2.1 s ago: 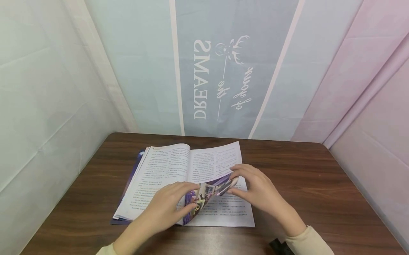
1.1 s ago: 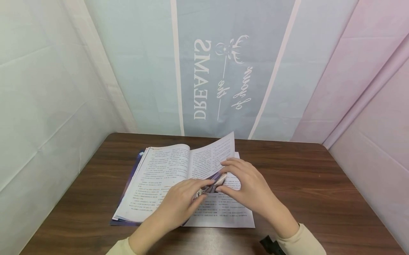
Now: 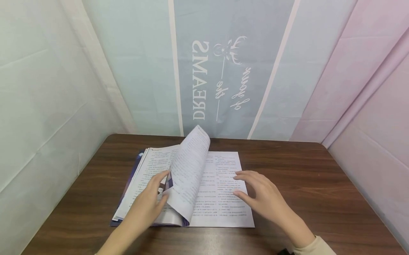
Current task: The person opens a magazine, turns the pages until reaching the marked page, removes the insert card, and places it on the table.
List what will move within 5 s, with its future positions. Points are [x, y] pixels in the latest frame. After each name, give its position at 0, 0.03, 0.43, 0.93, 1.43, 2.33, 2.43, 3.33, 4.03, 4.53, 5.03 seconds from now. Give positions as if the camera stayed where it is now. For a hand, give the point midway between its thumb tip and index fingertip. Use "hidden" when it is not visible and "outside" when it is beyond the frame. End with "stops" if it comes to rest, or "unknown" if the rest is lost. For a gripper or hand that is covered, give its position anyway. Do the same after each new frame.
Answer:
left hand: [169, 185] [168, 185] [153, 188] [143, 196] [140, 203] [137, 211] [137, 211] [141, 203] [174, 195] [200, 196] [213, 196]
right hand: [238, 188] [239, 188] [243, 194] [247, 205] [249, 210] [249, 212] [249, 212] [247, 205] [241, 192] [233, 187] [224, 185]

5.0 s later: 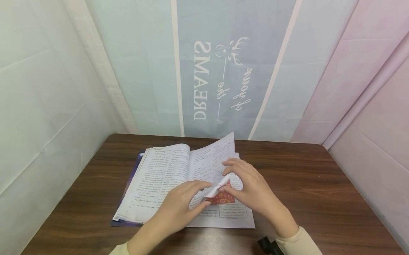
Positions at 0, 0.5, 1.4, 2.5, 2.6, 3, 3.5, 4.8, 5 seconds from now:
left hand: [215, 196] [210, 196] [177, 190] [146, 195] [144, 196] [140, 201] [135, 204] [138, 210] [138, 210]
right hand: [226, 186] [221, 187] [230, 195] [243, 210] [245, 211] [246, 214] [246, 215] [232, 194] [226, 187]

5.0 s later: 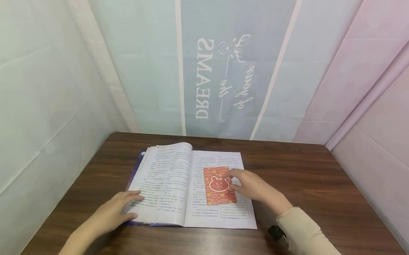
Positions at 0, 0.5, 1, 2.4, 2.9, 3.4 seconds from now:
red card with bear drawing: [220, 186] [219, 185] [219, 185] [253, 181] [269, 183] [266, 185]
right hand: [229, 185] [217, 172] [216, 173] [253, 164] [268, 165] [264, 169]

